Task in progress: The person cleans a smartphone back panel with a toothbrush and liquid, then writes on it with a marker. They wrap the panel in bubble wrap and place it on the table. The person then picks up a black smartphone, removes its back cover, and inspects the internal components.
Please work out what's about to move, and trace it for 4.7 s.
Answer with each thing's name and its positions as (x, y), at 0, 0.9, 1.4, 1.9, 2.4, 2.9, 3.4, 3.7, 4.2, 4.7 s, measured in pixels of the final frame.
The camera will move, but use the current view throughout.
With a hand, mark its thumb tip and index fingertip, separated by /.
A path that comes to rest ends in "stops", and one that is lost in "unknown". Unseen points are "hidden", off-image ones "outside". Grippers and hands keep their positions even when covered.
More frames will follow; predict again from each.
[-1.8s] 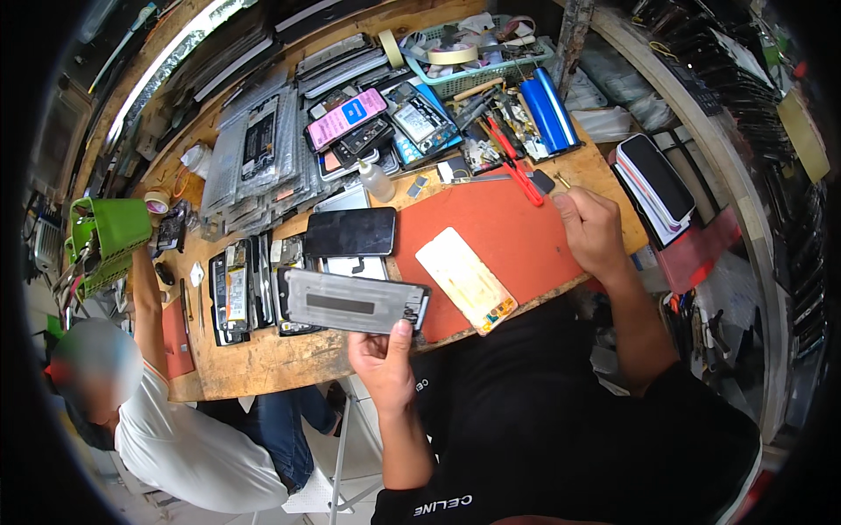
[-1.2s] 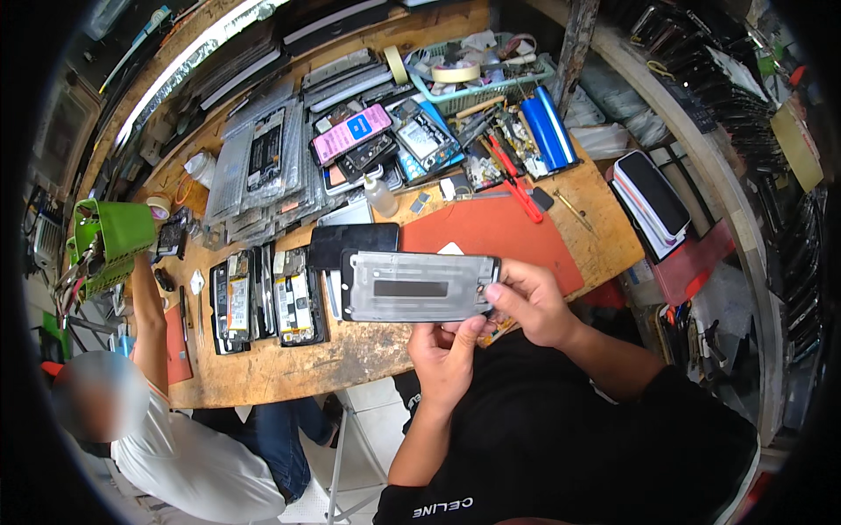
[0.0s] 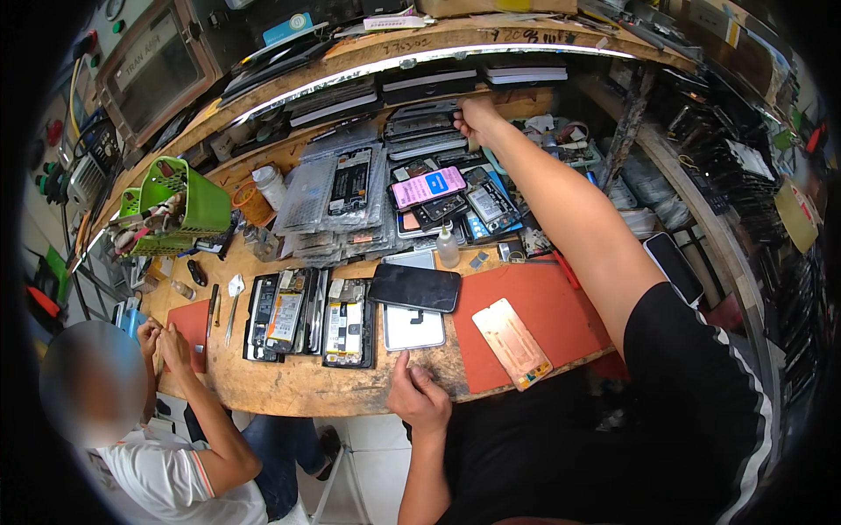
copper-backed phone panel: (511, 344) (511, 344) (511, 344) (511, 344) (506, 338) (502, 345) (509, 308) (510, 309) (511, 311) (503, 315)
left hand: (413, 367)/(401, 351) (422, 371)/(413, 361) (409, 379)/(397, 364) (504, 410)/(496, 383) (497, 378)/(497, 362) (475, 377)/(481, 367) (497, 368)/(504, 369) (511, 371)/(509, 367) (439, 366)/(452, 378) (504, 376)/(502, 369)
right hand: (458, 101)/(453, 106) (531, 135)/(536, 166) (655, 286)/(647, 305) (614, 275)/(617, 266) (624, 279)/(629, 262) (521, 342)/(509, 360) (524, 335)/(515, 340) (524, 338)/(515, 341) (525, 337)/(518, 340) (518, 339)/(512, 343)

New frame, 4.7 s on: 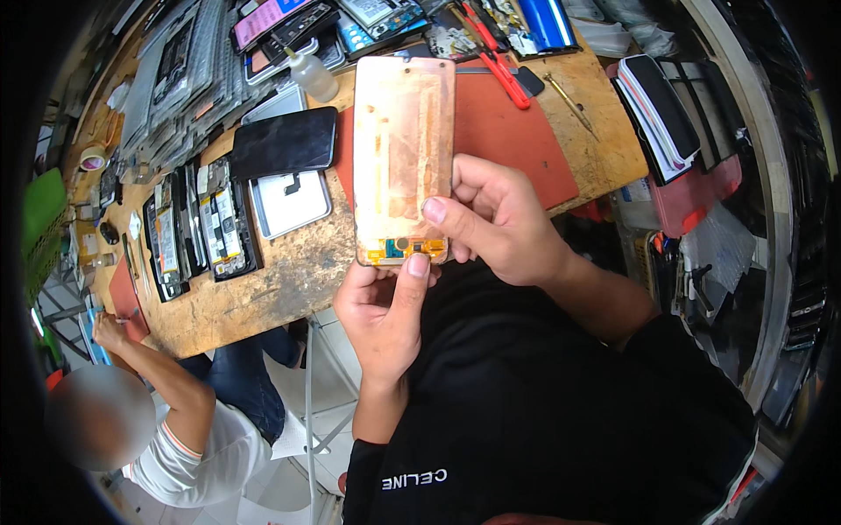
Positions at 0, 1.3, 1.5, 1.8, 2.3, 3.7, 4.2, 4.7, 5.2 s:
copper-backed phone panel: (403, 160) (411, 156) (400, 144) (396, 150) (374, 132) (350, 173) (364, 178) (358, 171) (348, 166)
left hand: (416, 258)/(415, 244) (413, 248)/(415, 236) (397, 241)/(404, 232) (377, 212)/(389, 209) (377, 192)/(386, 204) (362, 234)/(372, 241) (349, 238)/(377, 237) (374, 242)/(364, 215) (383, 230)/(354, 197)
right hand: (425, 203)/(419, 207) (435, 193)/(419, 199) (429, 181)/(414, 188) (451, 171)/(426, 189) (450, 213)/(459, 230) (436, 249)/(454, 253) (420, 230)/(424, 235) (404, 220)/(400, 233) (408, 236)/(412, 238)

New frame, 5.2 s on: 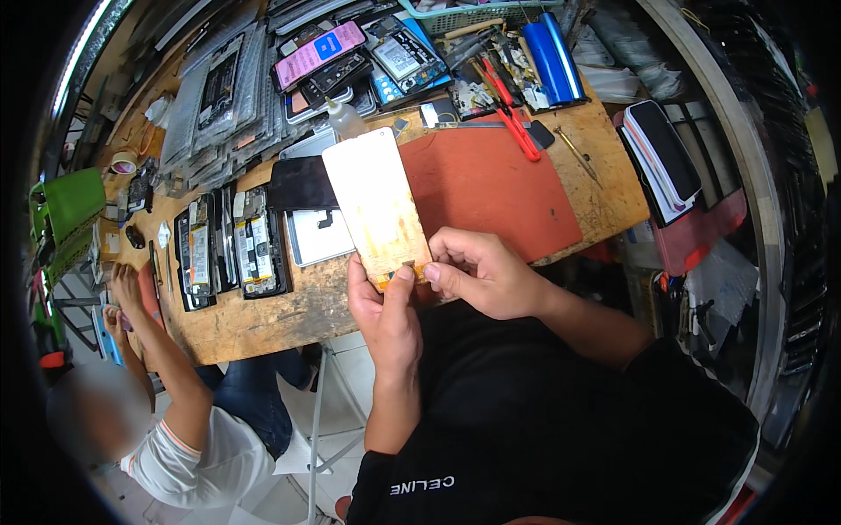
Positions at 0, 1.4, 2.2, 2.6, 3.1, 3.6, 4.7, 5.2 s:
copper-backed phone panel: (377, 207) (435, 188) (440, 218) stops
white and green toothbrush: hidden hidden hidden hidden hidden hidden (505, 197) (550, 219)
clear needle-tip squeeze bottle: (346, 121) (346, 121) (346, 121) (346, 121) (346, 121) (346, 121) (346, 121) (301, 183)
left hand: (406, 266)/(381, 235) (420, 240)/(421, 228) unknown
right hand: (428, 273)/(431, 275) (492, 219)/(486, 224) (502, 209)/(495, 195) (540, 182)/(542, 202) (536, 178)/(535, 185) (549, 180)/(546, 200) (520, 231)/(500, 203) (568, 226)/(550, 206)

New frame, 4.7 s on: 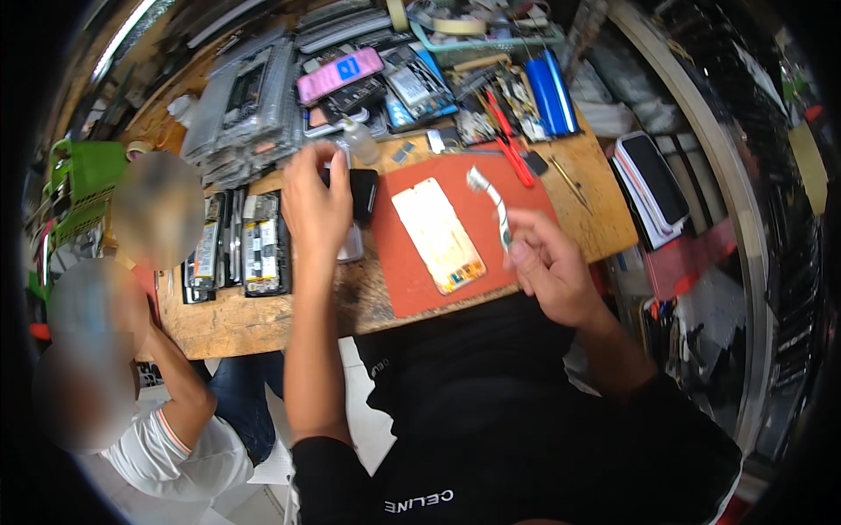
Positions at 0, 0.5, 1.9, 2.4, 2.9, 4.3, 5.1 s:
white and green toothbrush: (499, 217) (541, 241) (526, 248) (521, 256) (496, 268) (501, 275) (494, 277)
clear needle-tip squeeze bottle: (361, 143) (314, 189) (411, 322) (411, 322) (399, 335) (395, 338) (365, 339)
left hand: (344, 154)/(329, 149) (322, 197)/(293, 152) (416, 336)/(410, 302) (417, 334)/(412, 300) (405, 348)/(396, 315) (399, 350)/(390, 316) (376, 350)/(353, 321)
right hand: (511, 248)/(494, 223) (558, 248)/(541, 228) (555, 258)/(537, 245) (547, 265)/(532, 252) (523, 273)/(508, 266) (528, 280)/(517, 273) (526, 277)/(517, 269)

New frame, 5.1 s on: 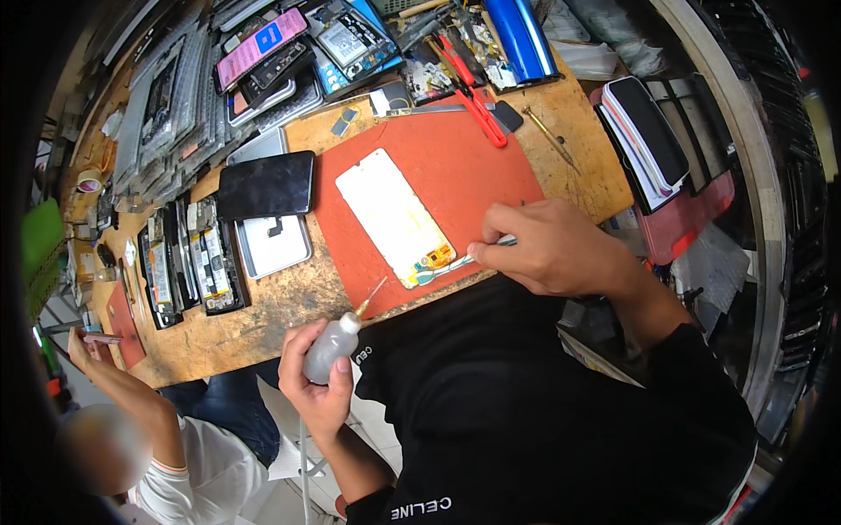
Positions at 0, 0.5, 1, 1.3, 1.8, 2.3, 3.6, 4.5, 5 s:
white and green toothbrush: (468, 259) (460, 266) (457, 283) (463, 282) (515, 234) (499, 236) (522, 233) (498, 246) (477, 252)
clear needle-tip squeeze bottle: (331, 348) (318, 348) (321, 343) (322, 346) (354, 345) (382, 327) (289, 327) stops
left hand: (346, 357)/(317, 325) (328, 353)/(300, 325) (333, 345)/(307, 316) (332, 349)/(307, 319) (368, 346)/(344, 316) (395, 332)/(376, 300) (296, 325)/(256, 302) stops
right hand: (506, 255)/(495, 248) (486, 263)/(472, 256) (488, 279)/(484, 275) (489, 279)/(480, 271) (533, 250)/(526, 241) (526, 245)/(514, 233) (533, 238)/(524, 230) (530, 245)/(513, 235) (509, 251)/(494, 240)

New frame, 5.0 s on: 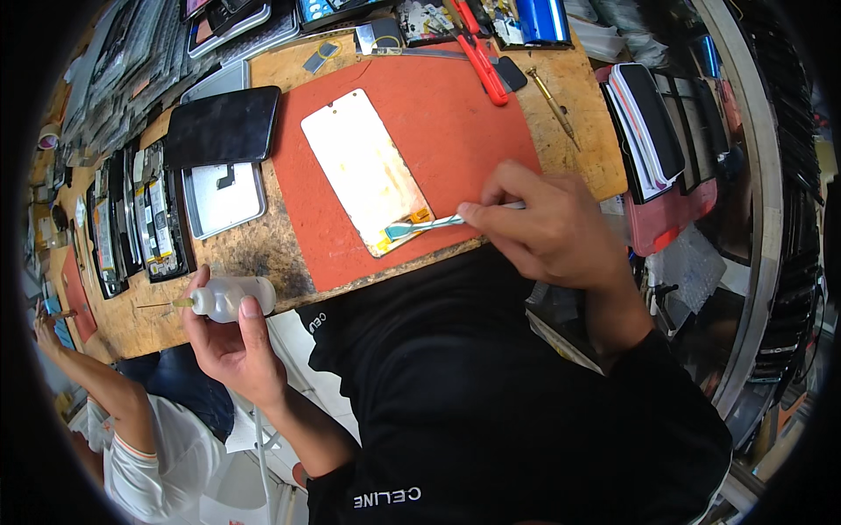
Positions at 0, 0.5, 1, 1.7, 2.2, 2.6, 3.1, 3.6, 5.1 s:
copper-backed phone panel: (367, 172) (367, 172) (367, 172) (367, 172) (367, 172) (367, 172) (392, 133) (394, 127) (401, 131)
white and green toothbrush: (456, 219) (449, 241) (465, 229) (522, 225) (594, 169) (484, 26) (472, 47) stops
clear needle-tip squeeze bottle: (235, 298) (244, 293) (233, 299) (233, 289) (250, 278) (263, 273) (108, 291) (86, 162) hidden
left hand: (243, 298)/(202, 273) (254, 292)/(208, 264) (242, 298)/(202, 273) (239, 290)/(199, 269) (260, 272)/(210, 262) (292, 258)/(233, 245) (123, 281)/(101, 273) (99, 164)/(83, 178) (197, 224)/(194, 191)
right hand: (494, 222)/(479, 209) (487, 241)/(473, 230) (495, 236)/(481, 223) (529, 240)/(519, 223) (617, 187)/(603, 167) (468, 95)/(474, 48) (448, 178)/(463, 88) (435, 169)/(456, 111) (459, 163)/(442, 166)

